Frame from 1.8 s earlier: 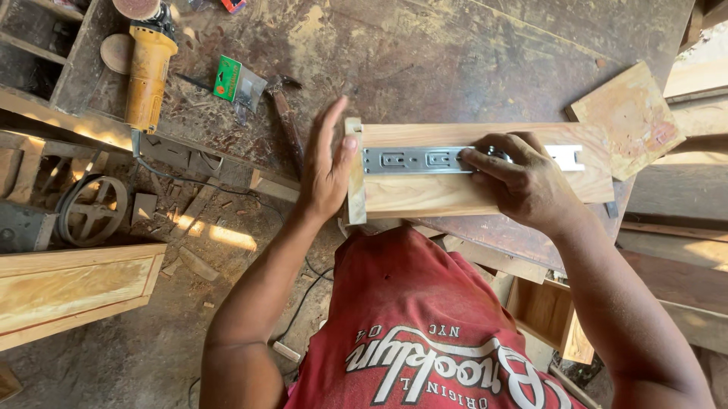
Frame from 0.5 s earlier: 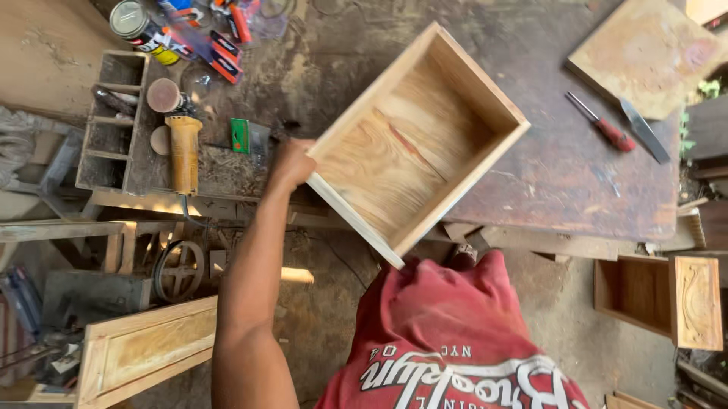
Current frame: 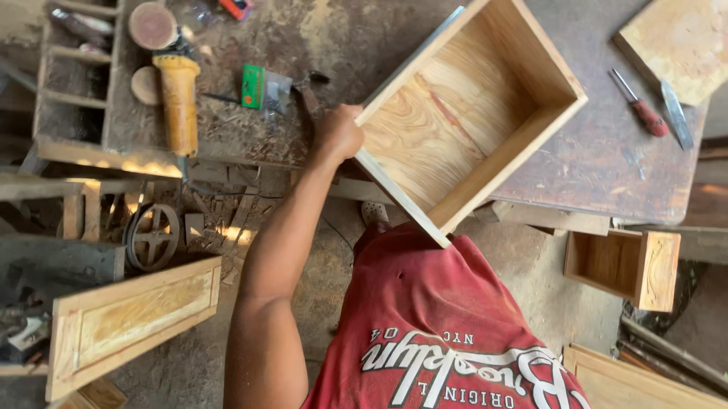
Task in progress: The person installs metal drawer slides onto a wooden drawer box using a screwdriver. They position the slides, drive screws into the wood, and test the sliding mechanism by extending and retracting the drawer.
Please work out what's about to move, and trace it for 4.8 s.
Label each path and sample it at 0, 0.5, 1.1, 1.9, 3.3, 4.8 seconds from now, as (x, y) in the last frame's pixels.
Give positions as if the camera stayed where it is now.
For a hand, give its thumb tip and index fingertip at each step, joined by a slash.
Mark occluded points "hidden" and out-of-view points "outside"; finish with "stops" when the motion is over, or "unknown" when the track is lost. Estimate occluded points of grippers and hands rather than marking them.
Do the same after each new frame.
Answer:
wooden drawer box with metal slides: (464, 117) (487, 112) (515, 111) (539, 118) (542, 116) (494, 119)
left hand: (354, 124)/(368, 111) (371, 141)/(379, 123) (430, 165)/(419, 157) (366, 115)/(366, 116) (283, 134)/(285, 131) (412, 142)/(415, 115)
right hand: (522, 356)/(519, 354) (525, 214)/(517, 207) (541, 180)/(542, 164) (572, 183)/(573, 176) (575, 173)/(576, 174) (573, 131)/(570, 118)

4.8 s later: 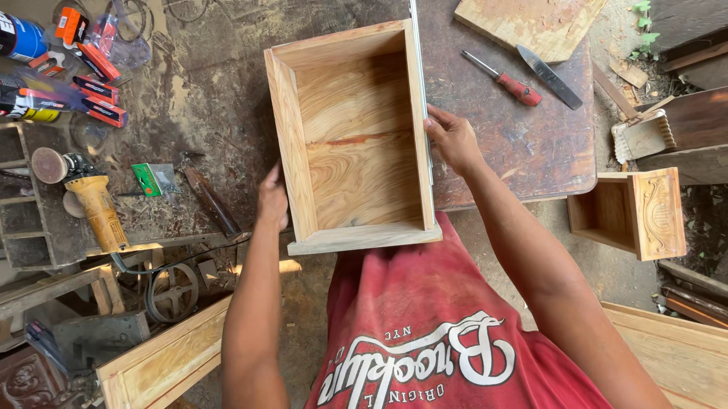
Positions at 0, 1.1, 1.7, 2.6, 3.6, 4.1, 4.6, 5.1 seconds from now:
wooden drawer box with metal slides: (351, 139) (362, 133) (407, 110) (419, 110) (388, 120) (377, 121) (348, 121) (357, 121)
left hand: (287, 186)/(283, 158) (297, 215)/(299, 197) (200, 203)/(199, 190) (180, 192)/(177, 187) (327, 236)/(304, 198) (307, 233)/(308, 208) (272, 218)/(287, 204) (295, 231)/(304, 213)
right hand: (426, 126)/(427, 109) (440, 194)/(438, 175) (465, 189)/(475, 181) (461, 190)/(471, 188) (482, 156)/(468, 165) (459, 168)/(449, 175) (399, 197)/(423, 143) (437, 155)/(450, 118)

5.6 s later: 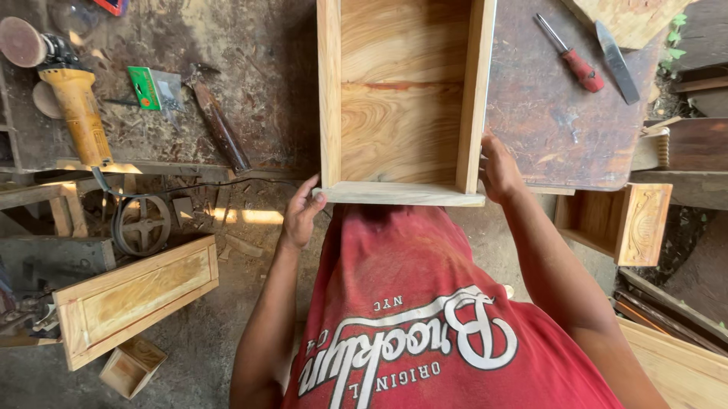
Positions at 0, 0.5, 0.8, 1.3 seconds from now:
wooden drawer box with metal slides: (404, 91) (420, 88) (415, 86) (432, 105)
left hand: (323, 194)/(323, 176) (327, 139)/(335, 132) (339, 134)/(342, 132) (371, 138)/(350, 113)
right hand: (483, 139)/(468, 136) (470, 153)/(473, 156) (473, 138)/(475, 125) (480, 135)/(480, 113)

